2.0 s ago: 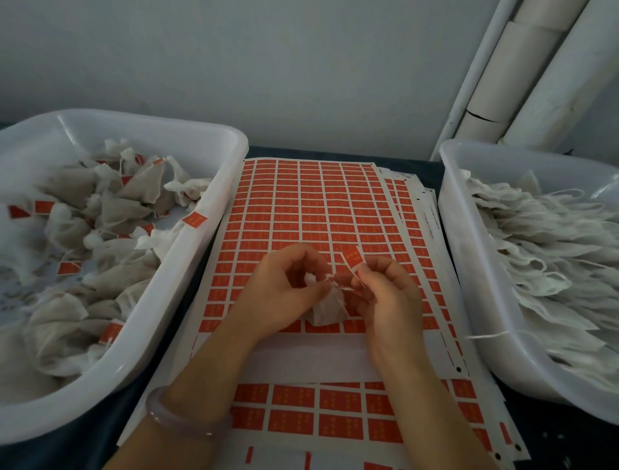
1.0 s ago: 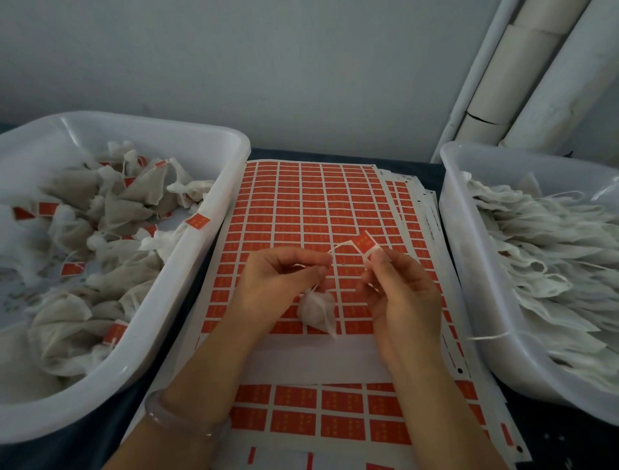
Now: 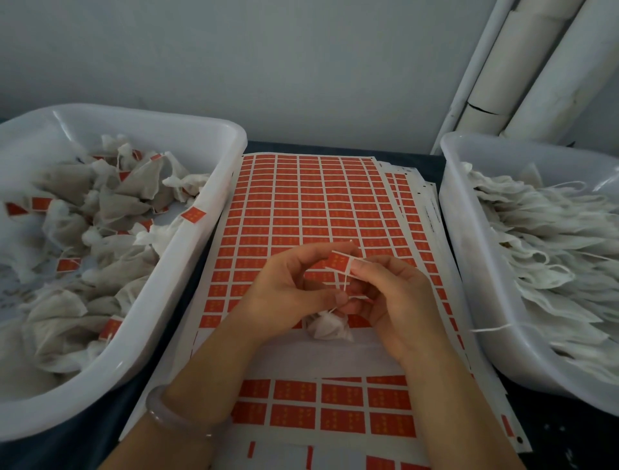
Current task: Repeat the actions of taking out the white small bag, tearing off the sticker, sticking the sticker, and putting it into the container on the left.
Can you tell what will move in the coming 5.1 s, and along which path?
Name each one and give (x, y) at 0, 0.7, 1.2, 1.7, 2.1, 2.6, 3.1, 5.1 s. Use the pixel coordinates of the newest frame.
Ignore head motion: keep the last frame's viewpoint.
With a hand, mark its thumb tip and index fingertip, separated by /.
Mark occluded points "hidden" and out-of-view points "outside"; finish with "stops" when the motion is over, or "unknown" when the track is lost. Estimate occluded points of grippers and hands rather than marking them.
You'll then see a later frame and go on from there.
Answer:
left hand: (347, 296)/(357, 248) (347, 306)/(363, 257) (334, 263)/(331, 248) (339, 259)/(346, 248) (337, 256)/(343, 250) (337, 257)/(342, 254) (335, 259)/(341, 258) (486, 177)/(483, 170)
right hand: (346, 263)/(346, 264) (347, 268)/(352, 276) (339, 263)/(344, 265) (348, 265)/(334, 257) (342, 259)/(344, 254) (343, 259)/(348, 253) (340, 260)/(340, 256) (496, 199)/(486, 200)

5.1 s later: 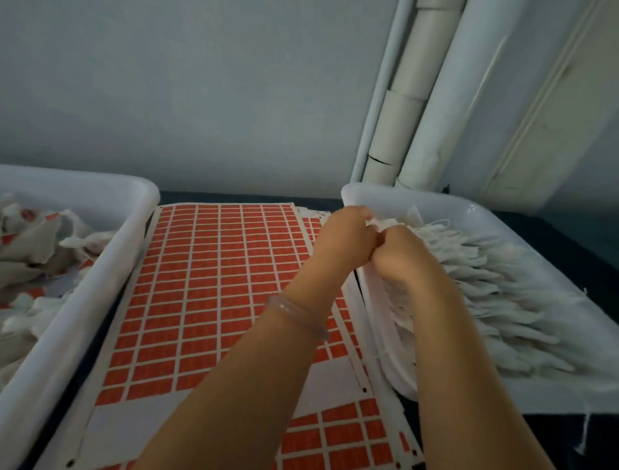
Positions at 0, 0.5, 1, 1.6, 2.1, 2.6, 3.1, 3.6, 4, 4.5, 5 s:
small white tea bag: hidden hidden (392, 212) (229, 303) (246, 329) (257, 326) (256, 318) (253, 304) (238, 295) (226, 305) (256, 337)
left hand: (371, 224)/(370, 218) (368, 221)/(368, 222) (381, 182)/(387, 187) (219, 271)/(226, 273) (230, 286)/(240, 286) (201, 270)/(211, 278) (215, 284)/(227, 287) (194, 268)/(229, 296) (240, 320)/(248, 274) (226, 286)/(234, 293) (230, 322)/(240, 322)
right hand: (378, 242)/(374, 242) (379, 250)/(374, 239) (385, 223)/(401, 210) (233, 281)/(236, 278) (230, 293)/(236, 287) (250, 292)/(249, 291) (244, 297)/(252, 285) (262, 284)/(262, 266) (238, 287)/(236, 280) (227, 311)/(224, 303) (228, 321)/(231, 316)

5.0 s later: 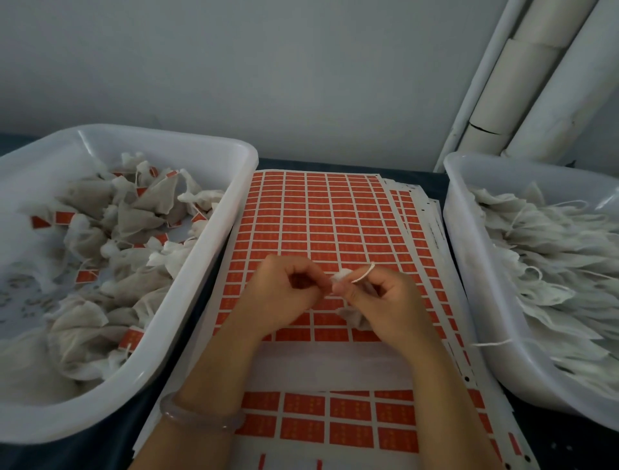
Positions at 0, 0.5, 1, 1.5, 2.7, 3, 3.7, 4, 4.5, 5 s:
small white tea bag: (353, 302) (334, 313) (346, 319) (350, 313) (336, 304) (334, 299) (337, 305) (337, 311) (326, 281) (335, 304)
left hand: (324, 285)/(338, 286) (330, 256)/(341, 268) (348, 281)/(352, 285) (340, 270)/(341, 282) (329, 266)/(338, 256) (328, 270)/(340, 279) (331, 266)/(342, 276) (347, 294)/(347, 275) (342, 288)/(342, 283) (348, 320)/(348, 299)
right hand: (329, 282)/(331, 279) (314, 284)/(309, 277) (347, 261)/(333, 271) (342, 281)/(331, 278) (334, 274)/(334, 273) (334, 269)/(337, 267) (344, 268)/(344, 272) (344, 263)/(341, 273) (342, 261)/(337, 273) (335, 272)/(334, 286)

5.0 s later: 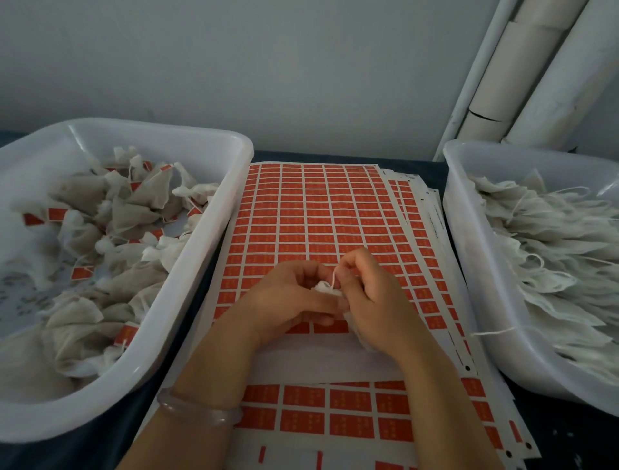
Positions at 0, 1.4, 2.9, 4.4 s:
small white tea bag: (334, 296) (341, 305) (348, 282) (392, 284)
left hand: (347, 311)/(347, 291) (331, 272)/(340, 282) (360, 279)/(323, 230) (384, 334)/(392, 287)
right hand: (334, 264)/(332, 278) (349, 252)/(343, 260) (401, 241)/(391, 236) (421, 269)/(447, 256)

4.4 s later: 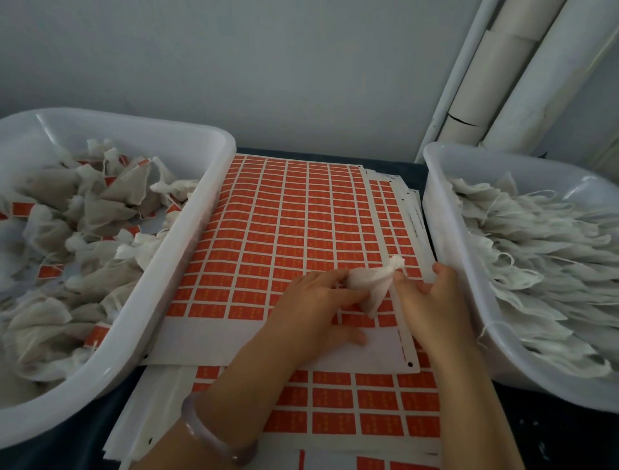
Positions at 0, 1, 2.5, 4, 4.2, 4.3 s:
red label sticker: hidden hidden hidden (341, 289) (356, 289) (361, 285)
left hand: (364, 331)/(373, 285) (381, 299)/(379, 292) (376, 304)/(361, 315) (326, 271)/(333, 287) (344, 273)/(357, 283) (346, 270)/(360, 277)
right hand: (400, 268)/(425, 254) (392, 297)/(386, 305) (373, 310)/(367, 327) (383, 309)/(382, 293) (378, 306)/(388, 276) (361, 296)/(371, 285)

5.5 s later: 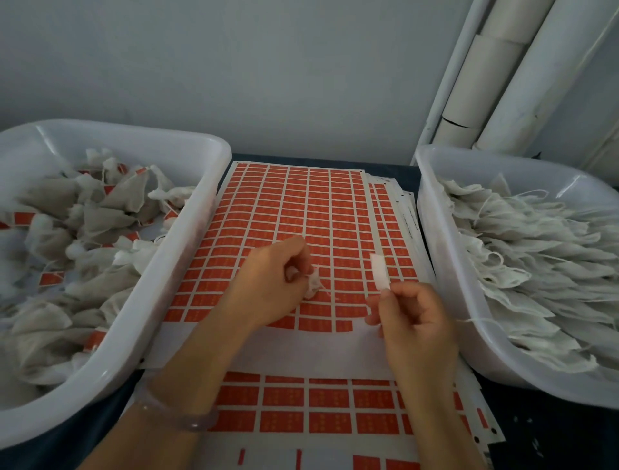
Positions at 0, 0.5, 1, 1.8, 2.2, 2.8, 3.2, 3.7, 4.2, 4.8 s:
small white tea bag: (311, 284) (299, 284) (305, 301) (306, 311) (311, 326) (314, 329) (318, 332) (318, 327) (316, 325) (314, 323)
red label sticker: (380, 272) (326, 261) (316, 259) (335, 257) (317, 265) (319, 269) (320, 270) (331, 267) (319, 266) (317, 261)
left hand: (303, 275)/(307, 274) (289, 274)/(302, 278) (305, 268)/(317, 268) (309, 298)/(322, 257) (316, 311)/(337, 258) (316, 313)/(336, 251) (317, 313)/(336, 251) (331, 295)/(319, 221) (311, 262)/(310, 255) (314, 266)/(320, 245)
right hand: (381, 290)/(377, 292) (323, 264)/(323, 262) (325, 269)/(325, 255) (340, 259)/(342, 248) (321, 268)/(323, 262) (320, 269)/(324, 267) (322, 266)/(324, 269) (322, 266)/(331, 272) (316, 264)/(312, 258) (320, 265)/(323, 260)

